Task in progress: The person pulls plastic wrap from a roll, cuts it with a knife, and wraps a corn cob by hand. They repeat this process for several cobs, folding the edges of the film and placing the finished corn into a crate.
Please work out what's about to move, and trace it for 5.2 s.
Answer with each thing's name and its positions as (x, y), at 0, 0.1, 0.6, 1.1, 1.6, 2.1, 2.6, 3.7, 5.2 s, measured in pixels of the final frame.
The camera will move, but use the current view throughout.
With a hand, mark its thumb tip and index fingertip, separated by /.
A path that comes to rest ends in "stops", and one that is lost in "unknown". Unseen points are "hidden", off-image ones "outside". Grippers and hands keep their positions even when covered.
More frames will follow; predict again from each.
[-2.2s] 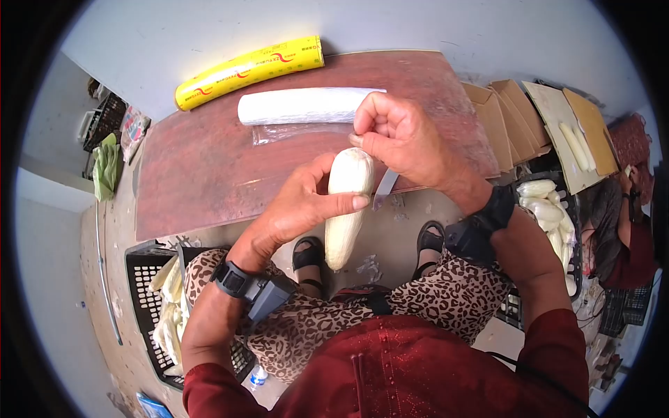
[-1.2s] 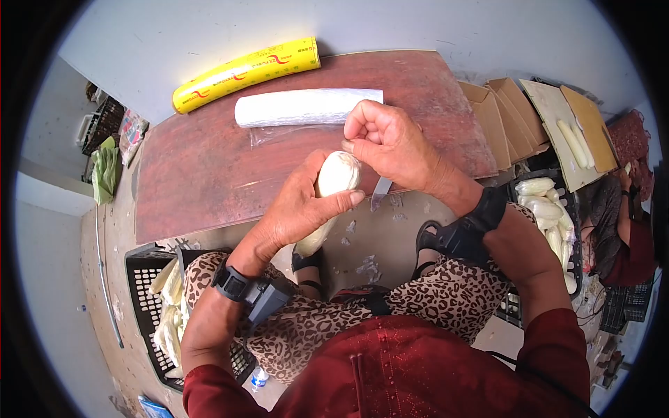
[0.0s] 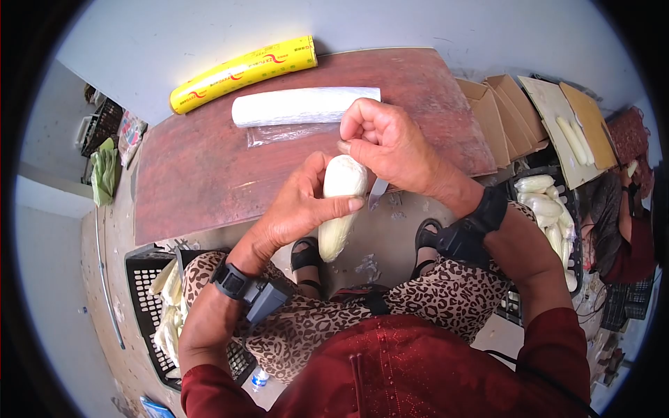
wrapped corn cob: (341, 207) (335, 208) (331, 214) (330, 206) (331, 199) (330, 195) (329, 194) (335, 192) (126, 226)
left hand: (362, 203)/(349, 170) (360, 203)/(347, 173) (362, 206)/(359, 183) (365, 206)/(353, 172) (363, 205)/(343, 177) (359, 202)/(339, 171) (358, 201)/(344, 168) (360, 213)/(347, 174) (139, 229)/(114, 212)
right hand: (342, 145)/(347, 139) (342, 144)/(347, 137) (337, 151)/(342, 146) (341, 152)/(344, 148) (342, 156)/(346, 150) (336, 152)/(339, 148) (339, 146)/(333, 142) (341, 159)/(331, 148) (334, 118)/(326, 110)

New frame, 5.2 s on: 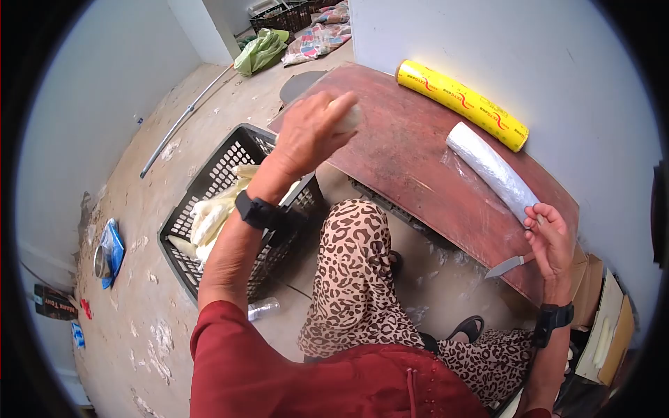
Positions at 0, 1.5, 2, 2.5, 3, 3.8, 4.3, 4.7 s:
wrapped corn cob: (345, 118) (279, 173) hidden hidden hidden hidden hidden hidden
pale corn cob: (602, 340) (602, 340) (602, 340) (602, 340) (602, 340) (599, 340) (600, 322) (526, 307)
left hand: (350, 132)/(354, 98) (271, 185)/(269, 167) (447, 192)/(452, 164) (503, 249)/(510, 230) (515, 240)/(518, 225) (508, 238)/(514, 224) (510, 243)/(516, 223) (508, 329)/(520, 294)
right hand: (540, 217)/(537, 206) (545, 246)/(541, 241) (587, 245)/(584, 240) (593, 327)/(599, 329) (599, 334)/(611, 339) (592, 351)/(600, 353) (597, 336)/(600, 337) (539, 333)/(548, 307)

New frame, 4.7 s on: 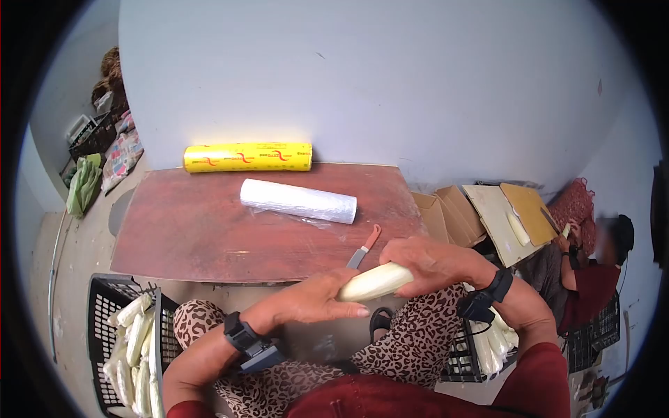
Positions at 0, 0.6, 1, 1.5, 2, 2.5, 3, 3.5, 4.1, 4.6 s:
pale corn cob: (376, 282) (322, 229) (341, 217) (324, 234) (253, 218) (249, 217) (245, 221) (238, 225) (255, 236) (230, 204)
left hand: (365, 311)/(361, 278) (328, 270)/(330, 256) (343, 283)/(341, 275) (331, 215)/(337, 225) (271, 207)/(263, 210) (252, 193)/(257, 204) (253, 202)/(252, 209) (249, 211)/(246, 217) (254, 252)/(248, 237) (247, 198)/(240, 197)
right hand: (404, 289)/(392, 268) (341, 262)/(322, 228) (338, 211)/(325, 202) (317, 233)/(308, 227) (332, 219)/(338, 215) (344, 223)/(349, 213) (353, 225)/(353, 221) (358, 226)/(357, 227) (355, 233)/(356, 236) (356, 200)/(357, 199)

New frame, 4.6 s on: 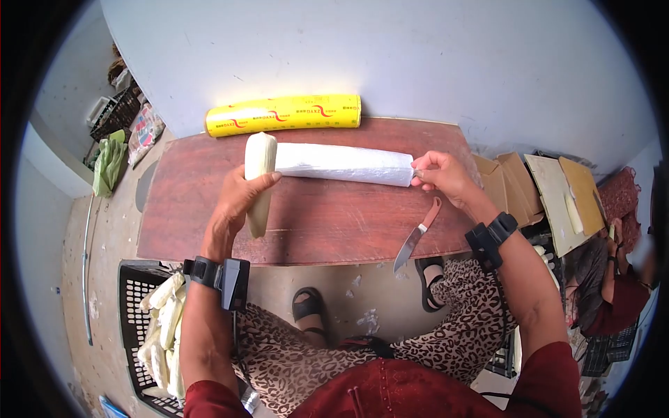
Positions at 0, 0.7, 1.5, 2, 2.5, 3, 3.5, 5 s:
pale corn cob: (259, 182) (255, 111) (257, 240) (274, 269) (272, 272) (228, 240) (332, 234) (344, 251)
white roll of plastic wrap: (343, 164) (353, 142) (352, 166) (346, 191) stops
left hand: (279, 176)/(271, 171) (279, 101)/(267, 100) (256, 271)/(251, 247) (268, 291)/(264, 271) (268, 296)/(263, 273) (229, 264)/(222, 242) (342, 249)/(341, 224) (337, 267)/(348, 236)
right hand: (418, 173)/(419, 172) (438, 99)/(438, 98) (406, 265)/(406, 264) (402, 283)/(398, 285) (403, 284)/(399, 285) (400, 286)/(395, 286) (398, 285)/(394, 285) (411, 260)/(411, 260)

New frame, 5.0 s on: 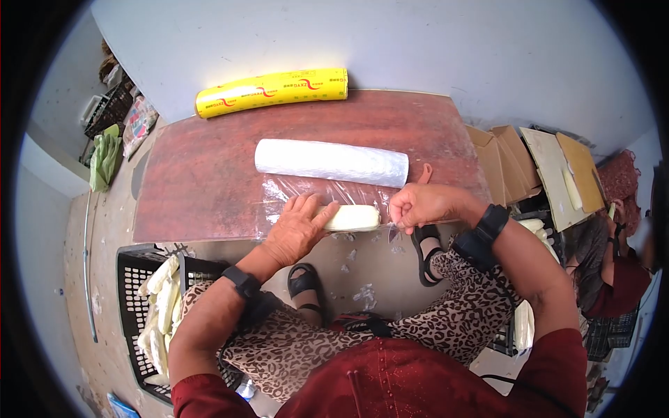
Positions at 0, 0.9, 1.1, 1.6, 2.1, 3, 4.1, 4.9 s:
pale corn cob: (332, 218) (333, 215) (334, 214) (329, 209) (331, 206) (332, 207) (333, 200) (338, 202)
white roll of plastic wrap: (331, 162) (332, 159) (333, 158) (333, 158) (333, 158) (333, 158) (332, 158) (327, 142)
left hand: (327, 236)/(336, 203) (326, 212)/(332, 202) (326, 208)/(331, 202) (248, 153)/(245, 148) (328, 229)/(320, 191) (221, 185)/(223, 166) (351, 217)/(344, 192) (353, 217)/(345, 195)
right hand: (402, 226)/(402, 226) (389, 199)/(391, 183) (351, 233)/(344, 200) (355, 226)/(346, 195) (354, 223)/(345, 194) (360, 225)/(352, 196) (381, 177)/(381, 134) (371, 151)/(375, 139)

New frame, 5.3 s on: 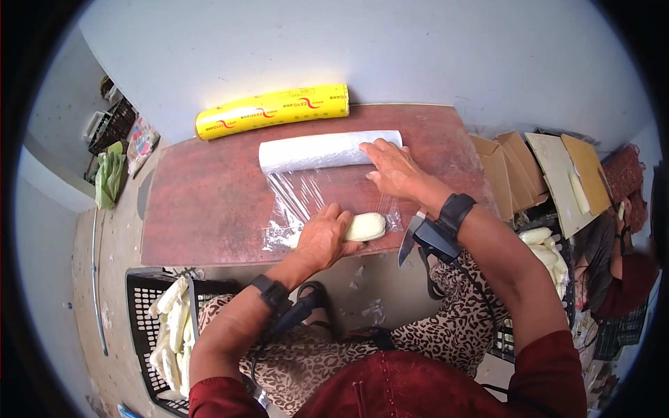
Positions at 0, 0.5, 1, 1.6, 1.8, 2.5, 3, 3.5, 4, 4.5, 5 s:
knife with orange handle: (417, 222) (417, 222) (417, 222) (417, 222) (417, 222) (417, 222) (418, 224) (436, 208) (349, 199) (312, 203) (290, 209)
left hand: (357, 245)/(347, 223) (352, 253)/(345, 225) (343, 254)/(333, 225) (295, 257)/(279, 241) (277, 258)/(265, 247) (334, 240)/(336, 217) (339, 250)/(347, 223) (339, 246)/(342, 219) (327, 243)/(321, 221) (256, 207)/(248, 204) (258, 214)/(252, 208)
right hand: (374, 176)/(365, 150) (382, 172)/(368, 145) (369, 198)/(362, 174) (374, 245)/(368, 219) (375, 244)/(369, 218) (418, 209)/(407, 192) (424, 209)/(422, 209) (445, 203)/(440, 202) (372, 193)/(370, 186) (338, 197)/(341, 196) (320, 202)/(319, 200)

